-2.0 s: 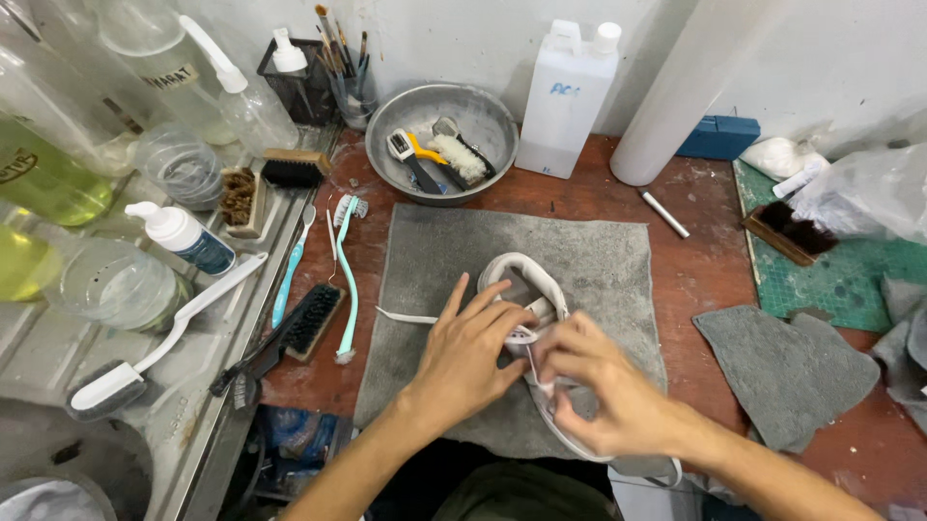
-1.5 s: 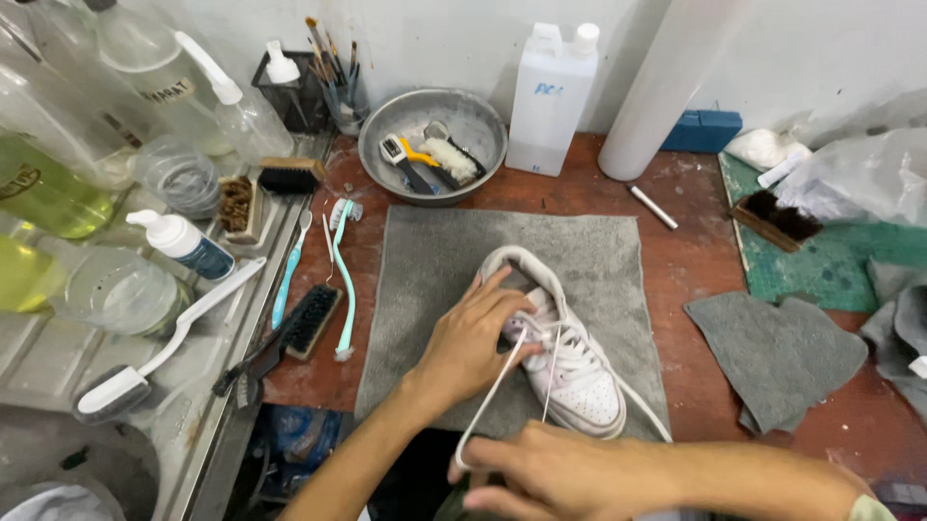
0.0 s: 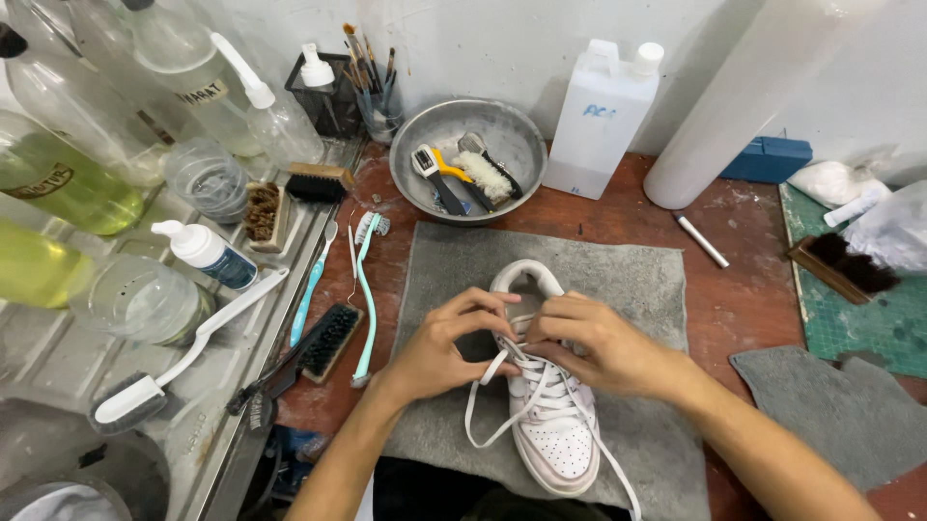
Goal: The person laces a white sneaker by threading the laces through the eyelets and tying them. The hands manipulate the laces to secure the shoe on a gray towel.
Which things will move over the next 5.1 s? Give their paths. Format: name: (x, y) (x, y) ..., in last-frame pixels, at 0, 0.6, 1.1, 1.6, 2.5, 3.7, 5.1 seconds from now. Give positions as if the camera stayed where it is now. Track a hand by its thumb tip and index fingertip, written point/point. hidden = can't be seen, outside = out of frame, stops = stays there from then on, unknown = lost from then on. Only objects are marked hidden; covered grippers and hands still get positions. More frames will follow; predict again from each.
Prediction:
white shoelace: (533, 384) (538, 376) (537, 375) (537, 378) (536, 381) (535, 380) (560, 353)
left hand: (523, 380)/(518, 344) (517, 366)/(520, 341) (514, 369)/(503, 358) (499, 368)/(482, 375) (476, 372)/(465, 380) (490, 368)/(486, 372) (545, 383)/(538, 362)
right hand: (531, 354)/(539, 360) (542, 349)/(544, 353) (538, 350)/(539, 351) (526, 350)/(544, 356) (523, 357)/(525, 361) (518, 360)/(514, 356) (621, 310)/(614, 301)

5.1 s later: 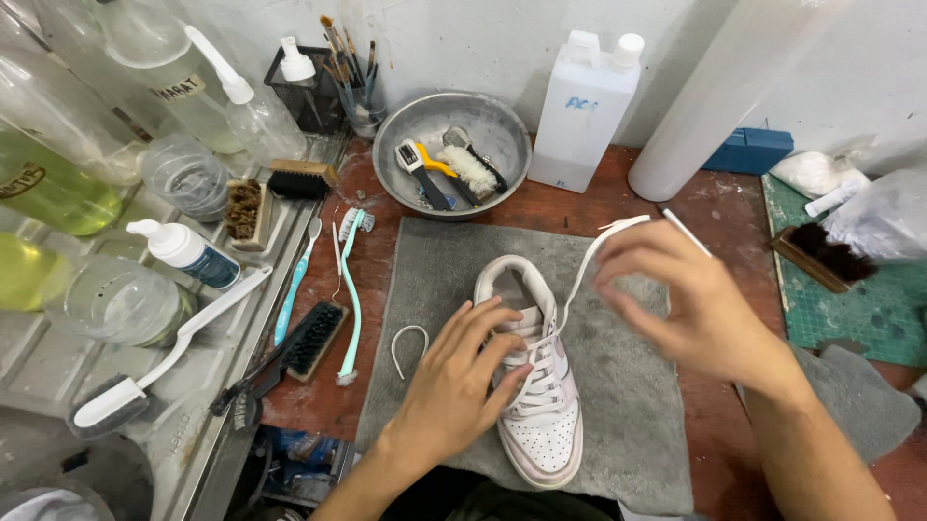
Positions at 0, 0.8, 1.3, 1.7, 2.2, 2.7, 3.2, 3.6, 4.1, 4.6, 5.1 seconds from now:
white sneaker: (532, 373) (533, 378) (532, 375) (530, 378) (527, 375) (526, 360) (511, 367) stops
white shoelace: (542, 347) (530, 369) (526, 366) (523, 370) (515, 370) (521, 356) (506, 369) (514, 368) (513, 365) (548, 351) (545, 345)
left hand: (528, 377)/(521, 357) (509, 377)/(506, 370) (484, 378)/(500, 366) (500, 411)/(496, 403) (477, 426)/(467, 422) outside/(66, 506) (515, 446)/(506, 374) (538, 406)/(521, 328) (535, 409)/(516, 324) (536, 401)/(513, 324) (524, 353)/(527, 335)
right hand: (602, 303)/(594, 295) (558, 358)/(547, 349) (556, 362)/(539, 349) (557, 354)/(544, 349) (557, 359)/(547, 345) (568, 348)/(564, 331) (528, 356)/(532, 351) (536, 360)/(531, 354) (537, 352)/(543, 357) (694, 363)/(718, 372) (640, 377)/(622, 355)

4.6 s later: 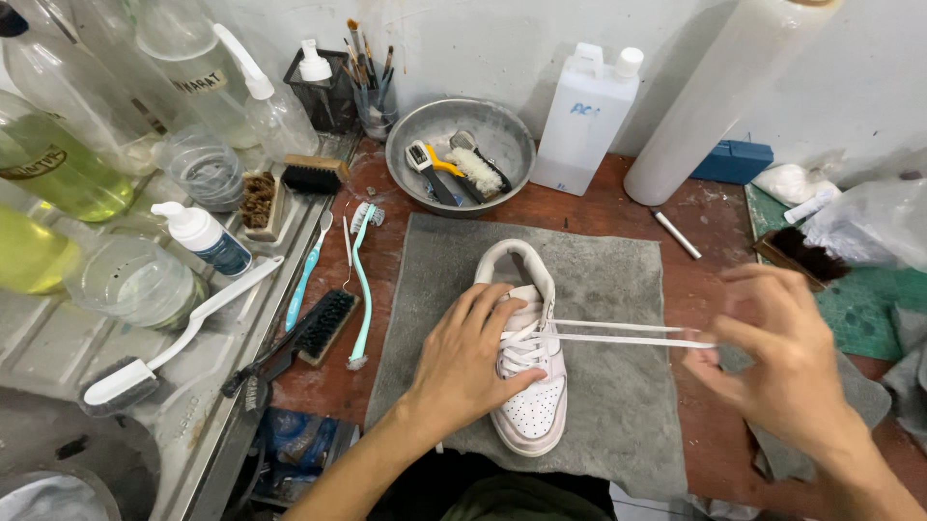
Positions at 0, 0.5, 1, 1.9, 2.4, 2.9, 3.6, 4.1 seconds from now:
white shoelace: (553, 337) (551, 332) (540, 341) (538, 341) (538, 342) (540, 343) (542, 346) (523, 353)
left hand: (543, 384)/(521, 311) (532, 336)/(535, 320) (528, 335)/(530, 329) (528, 326)/(529, 317) (530, 322)/(527, 319) (536, 328)/(530, 325) (533, 326)/(535, 321) (513, 352)/(502, 332)
right hand: (691, 344)/(713, 352) (640, 360)/(624, 339) (554, 348)/(534, 323) (556, 335)/(551, 324) (556, 335)/(555, 330) (566, 333)/(566, 335) (599, 311)/(602, 316) (542, 363)/(532, 330)

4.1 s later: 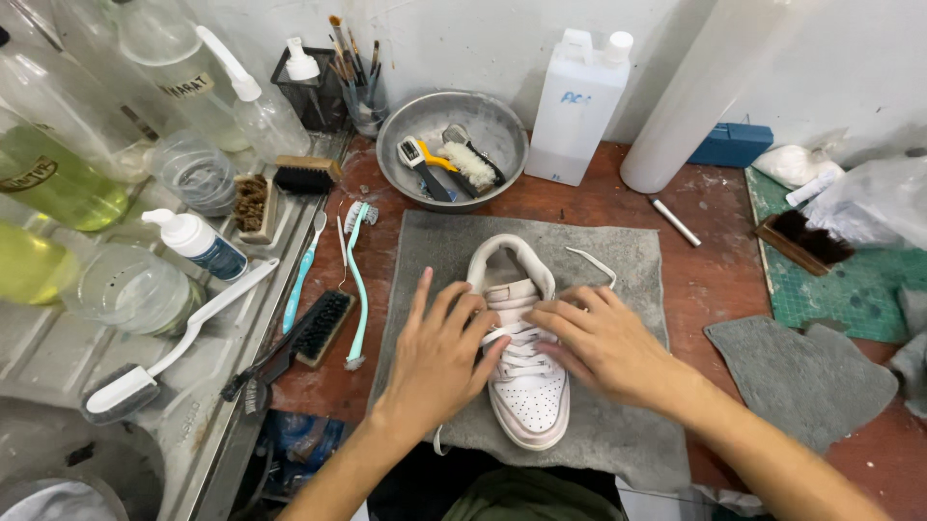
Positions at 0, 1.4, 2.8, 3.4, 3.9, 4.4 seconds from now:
white shoelace: (519, 347) (492, 332) (509, 342) (515, 345) (505, 344) (515, 345)
left hand: (507, 348)/(497, 327) (403, 377)/(402, 374) (511, 295)/(498, 288) (503, 344)/(500, 338) (486, 354)/(471, 356) (507, 357)/(494, 356)
right hand: (537, 357)/(527, 324) (526, 327)/(521, 307) (530, 336)/(536, 335) (536, 341)/(537, 338) (525, 346)/(529, 336) (521, 339)/(524, 337)

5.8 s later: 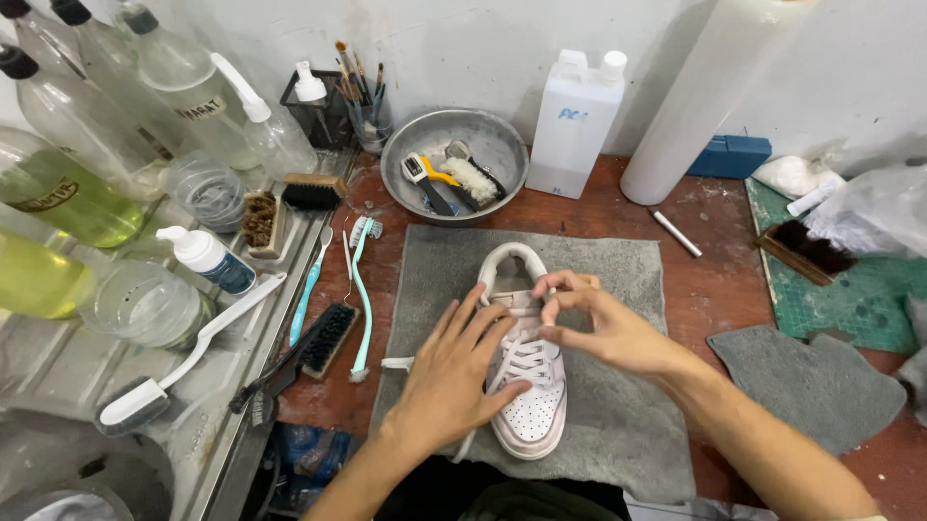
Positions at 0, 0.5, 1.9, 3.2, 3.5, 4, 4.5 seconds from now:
white shoelace: (524, 352) (543, 339) (526, 367) (520, 362) stops
left hand: (531, 394)/(516, 324) (529, 386)/(512, 351) (527, 380)/(525, 314) (444, 345)/(437, 354) (497, 365)/(492, 355) (438, 345)/(445, 384) (490, 354)/(491, 338)
right hand: (542, 341)/(553, 348) (861, 225)/(876, 205) outside (513, 344)/(510, 332) (514, 344)/(515, 335) (516, 343)/(519, 341) (519, 344)/(510, 331)

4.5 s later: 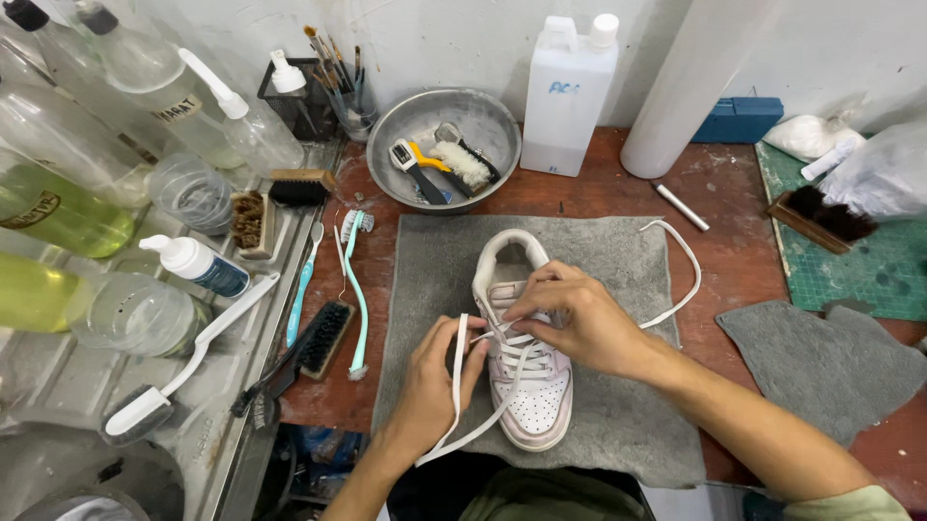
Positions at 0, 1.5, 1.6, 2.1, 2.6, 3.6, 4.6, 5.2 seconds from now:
white shoelace: (517, 355) (517, 357) (517, 356) (517, 351) (520, 349) (518, 354) (522, 336) (526, 340)
left hand: (484, 351)/(486, 333) (485, 347)/(484, 327) (489, 346)/(489, 332) (508, 361)/(492, 311) (515, 362)/(500, 326) (471, 344)/(479, 335) (529, 363)/(512, 332) (543, 377)/(525, 323)
right hand: (514, 338)/(504, 325) (507, 337)/(510, 349) (504, 340)/(512, 352) (511, 341)/(507, 334) (522, 334)/(517, 336) (506, 344)/(506, 341) (532, 317)/(518, 291) (545, 361)/(533, 349)

